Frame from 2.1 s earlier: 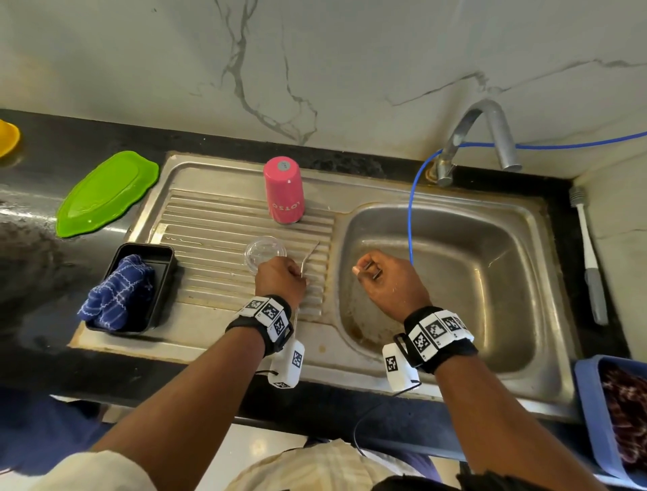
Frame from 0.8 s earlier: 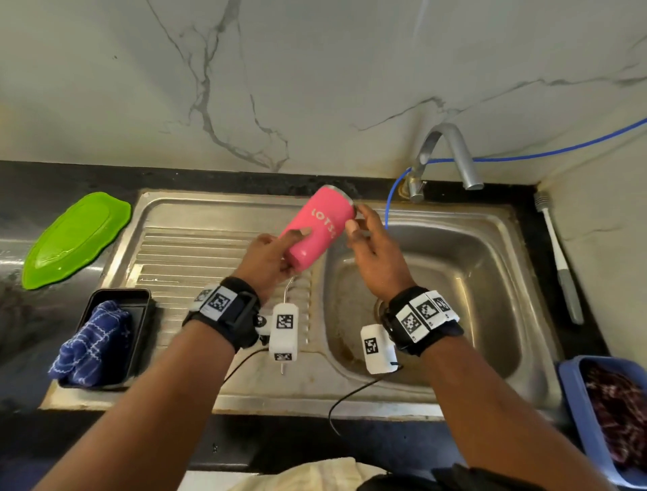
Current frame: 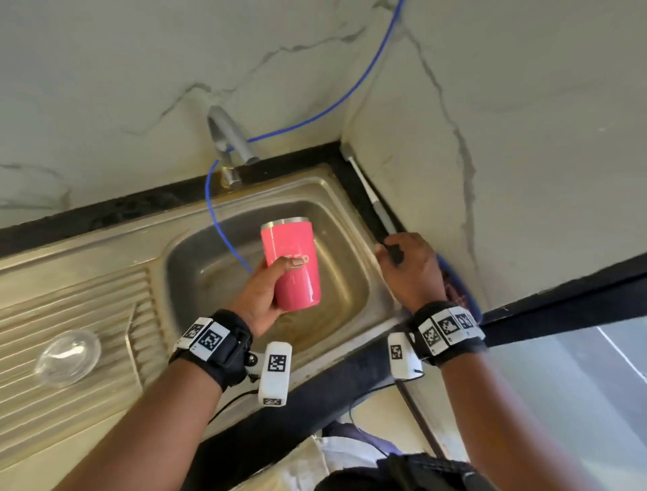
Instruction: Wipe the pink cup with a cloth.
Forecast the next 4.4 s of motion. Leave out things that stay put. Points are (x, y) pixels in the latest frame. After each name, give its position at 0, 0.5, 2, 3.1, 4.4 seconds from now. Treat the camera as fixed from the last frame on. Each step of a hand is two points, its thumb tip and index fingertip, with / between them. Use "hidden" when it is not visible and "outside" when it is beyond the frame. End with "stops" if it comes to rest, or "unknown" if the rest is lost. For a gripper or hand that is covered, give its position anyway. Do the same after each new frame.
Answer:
pink cup: (291, 263) (337, 252) (261, 199) (268, 234) (238, 214)
maroon checked cloth: (454, 292) (415, 295) (268, 256) hidden (254, 257)
left hand: (305, 263)/(300, 251) (352, 247)/(338, 240) (242, 192)/(290, 207) (239, 201)/(276, 207) (199, 177)/(256, 203)
right hand: (382, 249)/(388, 246) (413, 280)/(413, 266) (260, 226)/(267, 227) (264, 186)/(249, 167) (238, 265)/(234, 244)

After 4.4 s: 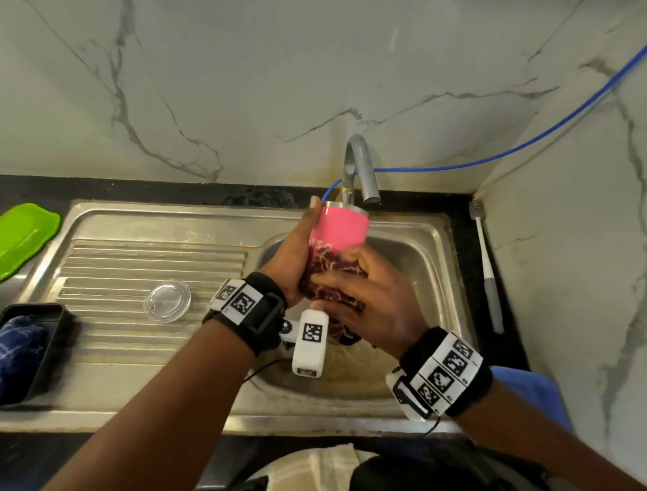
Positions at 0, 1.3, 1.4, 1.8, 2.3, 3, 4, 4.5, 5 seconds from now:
pink cup: (337, 243) (335, 255) (329, 253) (339, 261) (325, 259) (325, 250) (330, 247) (327, 249) (344, 257)
maroon checked cloth: (335, 286) (356, 250) (342, 266) (361, 259) (342, 287) (340, 274) (345, 300) (344, 277) (370, 247)
left hand: (317, 201)/(357, 240) (327, 213)/(356, 235) (322, 213)/(355, 241) (318, 219)/(349, 241) (322, 221)/(362, 249) (314, 208)/(356, 235) (331, 213)/(346, 237) (324, 213)/(355, 233) (321, 221)/(360, 231)
right hand: (316, 299)/(321, 275) (345, 231)/(343, 215) (331, 258)/(327, 243) (350, 234)/(345, 222) (332, 273)/(332, 254) (328, 255)/(324, 235) (337, 286)/(334, 270) (331, 256)/(331, 239) (356, 218)/(353, 203)

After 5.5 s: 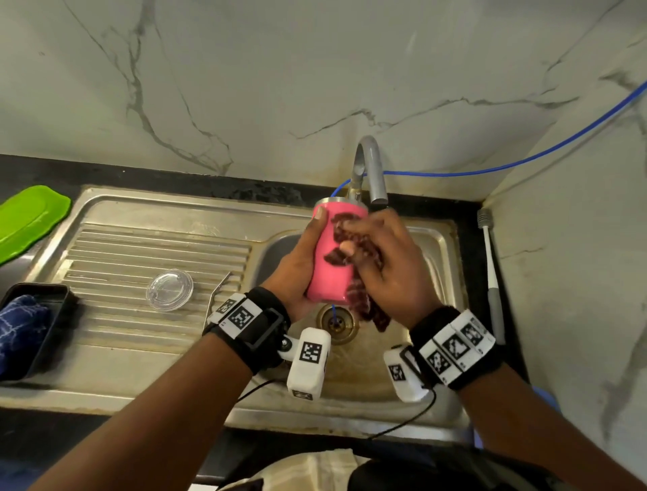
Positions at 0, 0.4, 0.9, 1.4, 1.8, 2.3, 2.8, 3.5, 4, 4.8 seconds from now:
pink cup: (335, 251) (328, 235) (349, 254) (347, 251) (335, 237) (351, 259) (343, 254) (345, 245) (338, 245) (332, 237)
maroon checked cloth: (359, 269) (342, 280) (373, 249) (375, 266) (344, 282) (384, 255) (361, 289) (369, 282) (353, 292) (353, 305)
left hand: (323, 214)/(358, 232) (318, 199)/(355, 227) (334, 219)/(371, 230) (330, 215)/(374, 233) (337, 209)/(353, 234) (337, 226)/(367, 239) (335, 223)/(368, 243) (333, 220)/(372, 236) (337, 207)/(368, 239) (330, 204)/(356, 227)
right hand: (350, 240)/(347, 225) (330, 258)/(332, 242) (362, 216)/(363, 201) (368, 231)/(366, 220) (337, 264)/(338, 250) (376, 220)/(371, 210) (358, 266)/(354, 250) (371, 255)/(364, 239) (350, 269)/(349, 252) (346, 279)/(344, 264)

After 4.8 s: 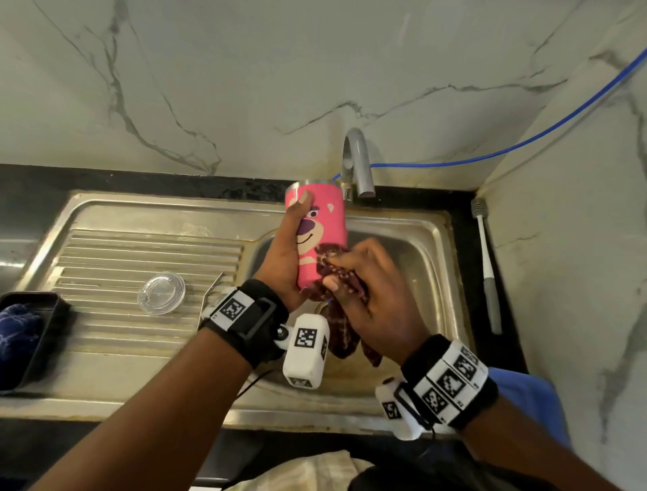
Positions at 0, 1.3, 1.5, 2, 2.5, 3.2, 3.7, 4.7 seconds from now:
pink cup: (318, 233) (322, 239) (328, 244) (350, 264) (322, 245) (321, 231) (336, 226) (349, 243)
maroon checked cloth: (341, 301) (352, 269) (359, 279) (387, 259) (356, 261) (359, 274) (351, 309) (354, 324)
left hand: (314, 199)/(343, 222) (291, 206)/(323, 227) (307, 201)/(304, 184) (359, 233)/(337, 221) (307, 205)/(331, 230) (330, 217)/(312, 220) (364, 254)/(335, 222) (366, 259)/(321, 204)
right hand: (333, 275)/(331, 260) (324, 264)/(341, 232) (348, 239)/(353, 226) (380, 205)/(364, 210) (331, 246)/(349, 214) (376, 212)/(359, 218) (368, 239)/(336, 251) (375, 247)/(336, 261)

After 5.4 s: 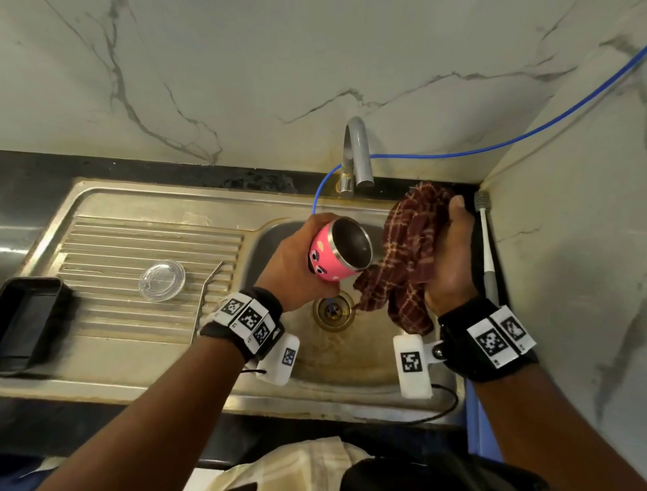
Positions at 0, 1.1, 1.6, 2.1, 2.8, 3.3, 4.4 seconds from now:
pink cup: (339, 250) (339, 271) (345, 251) (330, 246) (341, 242) (338, 238) (335, 237)
maroon checked cloth: (408, 255) (339, 312) (351, 330) (385, 253) (362, 287) (341, 318) (344, 307)
left hand: (341, 289)/(336, 223) (336, 297)/(357, 249) (343, 280)/(349, 207) (350, 228)/(317, 225) (352, 218)/(339, 224) (348, 226)/(347, 227) (349, 227)/(341, 229)
right hand: (449, 199)/(412, 194) (325, 335)/(314, 272) (330, 306)/(327, 269) (332, 292)/(323, 259) (341, 296)/(331, 260) (337, 304)/(327, 273) (337, 293)/(321, 267)

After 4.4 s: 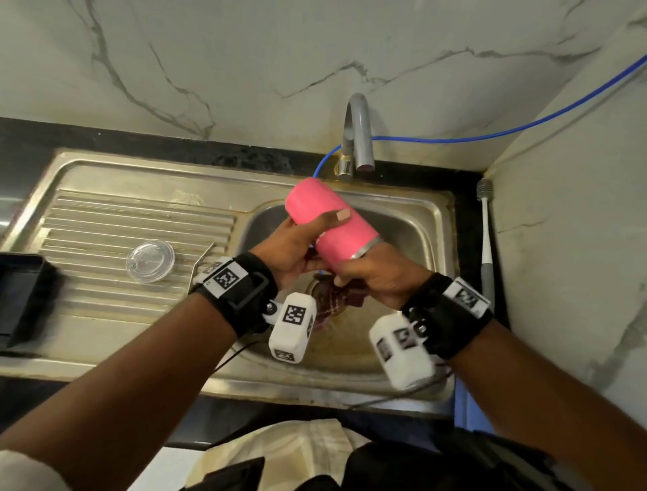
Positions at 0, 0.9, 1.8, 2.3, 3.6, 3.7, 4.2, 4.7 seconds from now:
pink cup: (332, 223) (339, 216) (321, 231) (287, 233) (289, 244) (290, 245) (307, 227) (312, 236)
maroon checked cloth: (338, 297) hidden (338, 297) (352, 270) (291, 238) (316, 242) (328, 253) (341, 264)
left hand: (347, 214)/(338, 215) (347, 210)/(344, 221) (337, 210)/(326, 218) (268, 200)/(301, 215) (283, 222)/(308, 234) (285, 212)/(307, 239) (312, 197)/(281, 203) (305, 204)/(301, 216)
right hand: (331, 282)/(316, 253) (341, 249)/(326, 220) (315, 281)/(312, 251) (346, 277)/(336, 236) (321, 263)/(311, 251) (324, 270)/(323, 266) (321, 267)/(317, 252) (319, 295)/(321, 253)

